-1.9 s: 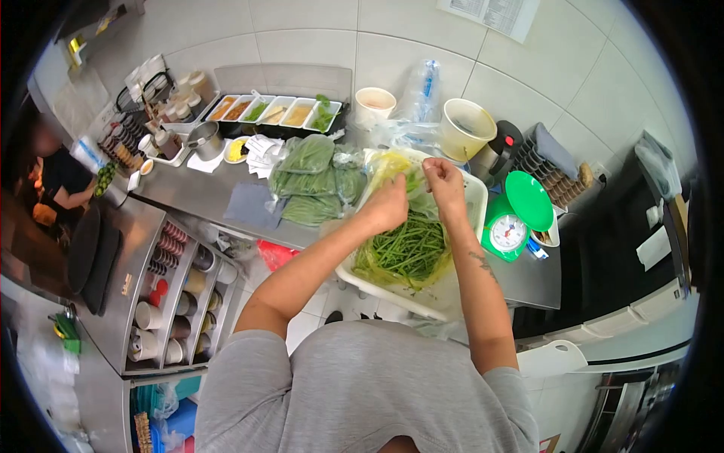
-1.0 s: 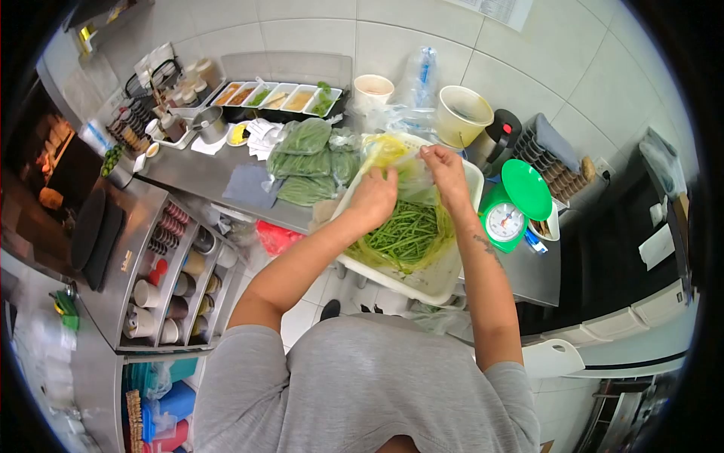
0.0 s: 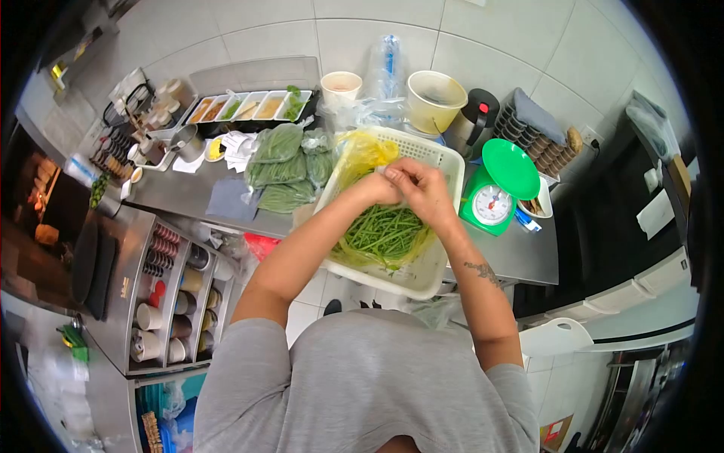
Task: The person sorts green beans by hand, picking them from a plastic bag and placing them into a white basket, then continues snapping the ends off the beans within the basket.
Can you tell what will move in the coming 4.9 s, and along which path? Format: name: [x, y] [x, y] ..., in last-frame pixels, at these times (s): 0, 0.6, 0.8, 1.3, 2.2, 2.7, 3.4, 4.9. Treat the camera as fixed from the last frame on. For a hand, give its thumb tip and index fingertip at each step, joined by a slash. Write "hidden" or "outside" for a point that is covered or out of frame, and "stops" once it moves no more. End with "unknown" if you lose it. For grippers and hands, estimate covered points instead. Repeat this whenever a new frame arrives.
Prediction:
yellow plastic bag of green beans: [381, 224] [381, 224] [381, 224] [381, 224] [381, 224] [381, 224] [384, 210] [382, 209]
small clear plastic bag with some beans: [390, 195] [395, 179] [366, 168] [378, 172] [378, 172] [378, 172] [394, 114] [384, 141]
small tan paper strip: [126, 287] [126, 287] [126, 287] [126, 287] [99, 326] [104, 322] stops
left hand: [409, 190]/[419, 184] [375, 170]/[374, 171] [276, 187]/[275, 192] [135, 292]/[129, 284] [98, 303]/[101, 308] [184, 226]/[181, 216] [372, 78]/[372, 67] [377, 115]/[383, 116]
right hand: [392, 173]/[389, 172] [370, 123]/[376, 130] [330, 144]/[340, 118] [164, 288]/[164, 284] [143, 288]/[147, 287] [269, 268]/[271, 254] [418, 184]/[424, 173] [447, 171]/[444, 163]

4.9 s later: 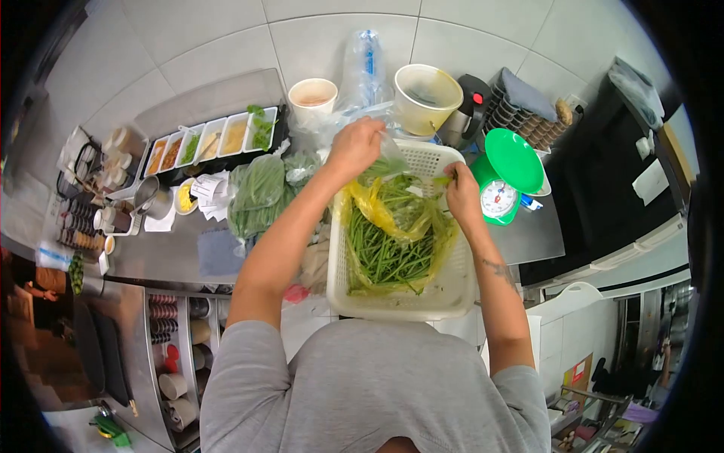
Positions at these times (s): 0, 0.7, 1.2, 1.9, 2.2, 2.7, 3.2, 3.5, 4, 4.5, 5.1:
small clear plastic bag with some beans: [382, 159] [382, 163] [372, 180] [363, 166] [357, 170] stops
bunch of green beans: hidden hidden hidden hidden hidden hidden [425, 199] [419, 208] [419, 220] [423, 228] [407, 230]
left hand: [373, 133]/[378, 131] [378, 151]/[386, 145] [406, 206]/[424, 192] [403, 186]/[406, 182] [419, 198]/[426, 182] [400, 207]/[404, 194] [417, 203]/[418, 188] [406, 195]/[408, 185] [404, 202]/[404, 197] [404, 203]/[400, 200] [390, 194]/[388, 205]
right hand: [454, 178]/[450, 170] [419, 175]/[414, 172] [426, 219]/[430, 210] [465, 205]/[457, 195] [441, 247]/[433, 239] [449, 226]/[448, 213] [422, 192]/[410, 184] [418, 211]/[407, 198] [417, 225]/[405, 225] [424, 232]/[412, 231] [403, 238]/[397, 233]

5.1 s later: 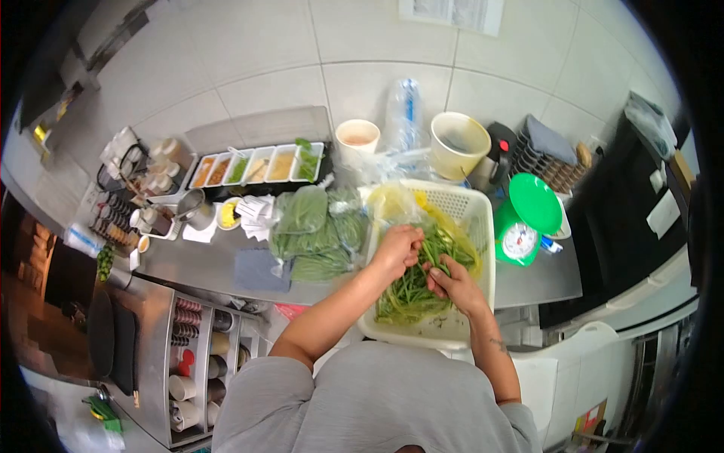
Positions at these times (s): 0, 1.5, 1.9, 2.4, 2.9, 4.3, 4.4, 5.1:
bunch of green beans: [434, 264] [433, 266] [438, 263] [437, 263] [464, 248] [461, 258] [460, 258] [457, 247]
left hand: [422, 231]/[420, 240] [425, 234]/[423, 228] [433, 245]/[429, 241] [434, 241]/[432, 234] [425, 248]/[425, 247] [423, 240]/[420, 251] [418, 250]/[410, 261] [435, 245]/[435, 244]
right hand: [431, 271]/[426, 266] [428, 271]/[422, 263] [435, 267]/[425, 267] [433, 270]/[424, 271] [476, 234]/[466, 228] [472, 245]/[457, 247] [478, 241]/[464, 243] [458, 241]/[451, 244]

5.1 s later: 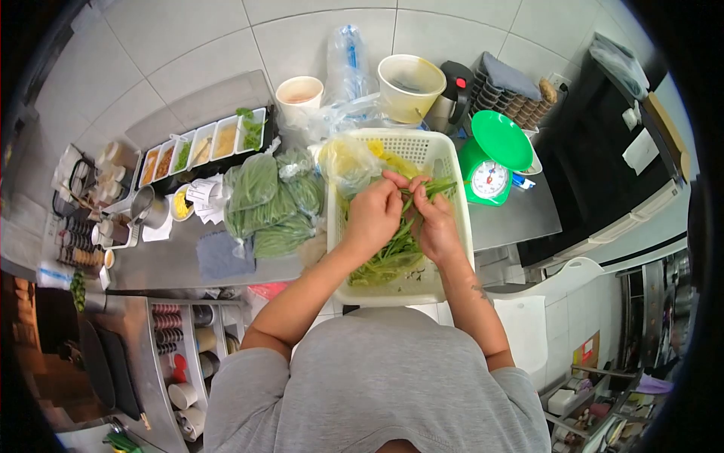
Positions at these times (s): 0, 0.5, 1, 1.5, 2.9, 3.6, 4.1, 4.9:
bunch of green beans: [423, 193] [433, 192] [454, 174] [493, 184] [416, 205] [413, 215] [424, 201] [446, 196]
left hand: [398, 194]/[399, 193] [400, 216]/[402, 223] [411, 214]/[405, 218] [409, 197]/[410, 193] [380, 203]/[389, 188] [393, 182]/[395, 178] [407, 185]/[401, 176] [396, 186]/[396, 192]
right hand: [423, 186]/[415, 191] [439, 176]/[429, 179] [448, 164]/[441, 161] [499, 161]/[490, 167] [407, 202]/[400, 207] [400, 218]/[393, 224] [414, 196]/[410, 206] [454, 177]/[443, 175]

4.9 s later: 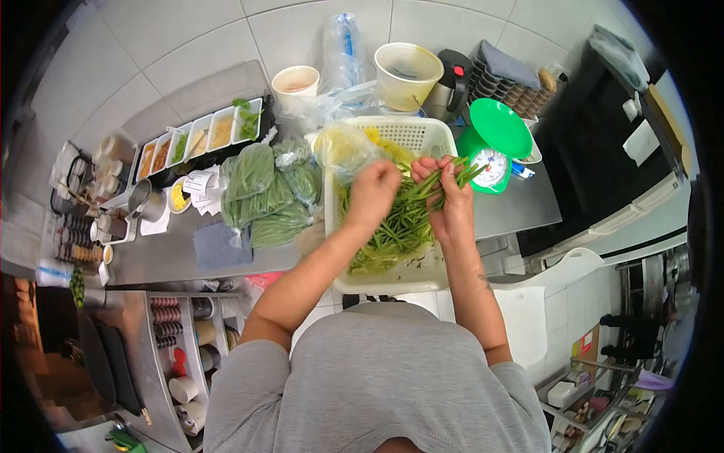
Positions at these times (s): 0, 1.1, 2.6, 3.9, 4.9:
bunch of green beans: [443, 181] [413, 212] [418, 189] [429, 197] [411, 198]
left hand: [394, 173]/[393, 179] [373, 212]/[372, 209] [402, 179]/[403, 178] [363, 199]/[362, 187] [391, 203]/[386, 178]
right hand: [452, 163]/[440, 161] [405, 223]/[406, 219] [401, 193]/[399, 178] [419, 177]/[413, 177] [400, 179]/[392, 181]

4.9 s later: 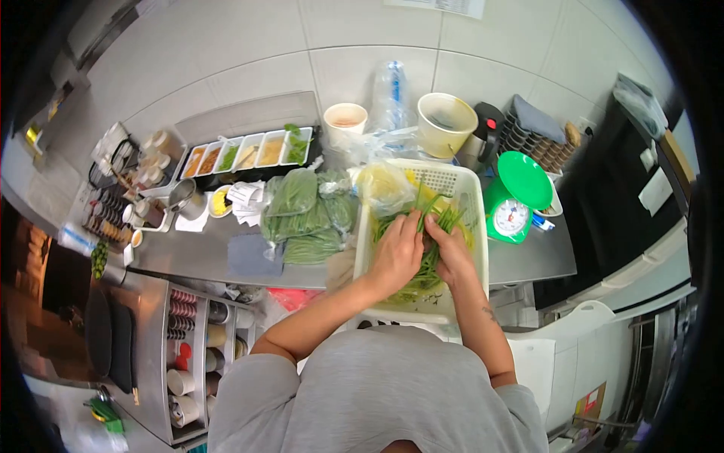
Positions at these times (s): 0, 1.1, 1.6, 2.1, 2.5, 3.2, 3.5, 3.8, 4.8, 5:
bunch of green beans: [437, 236] [450, 237] [448, 239] [444, 228] [463, 227] [464, 220] [462, 218] [467, 223] [497, 239] [477, 246]
left hand: [418, 237]/[417, 215] [429, 207]/[426, 206] [429, 220]/[434, 218] [429, 216]/[426, 213] [417, 209]/[418, 208] [396, 202]/[399, 207] [421, 227]/[417, 231] [401, 217]/[397, 217] [416, 238]/[409, 233] [405, 267]/[405, 259]
right hand: [429, 217]/[422, 218] [441, 238]/[439, 222] [440, 240]/[431, 242] [432, 227]/[428, 233] [468, 205]/[459, 208] [473, 202]/[464, 201] [472, 200]/[463, 199] [484, 206]/[474, 203] [500, 216]/[495, 226] [462, 237]/[462, 237]

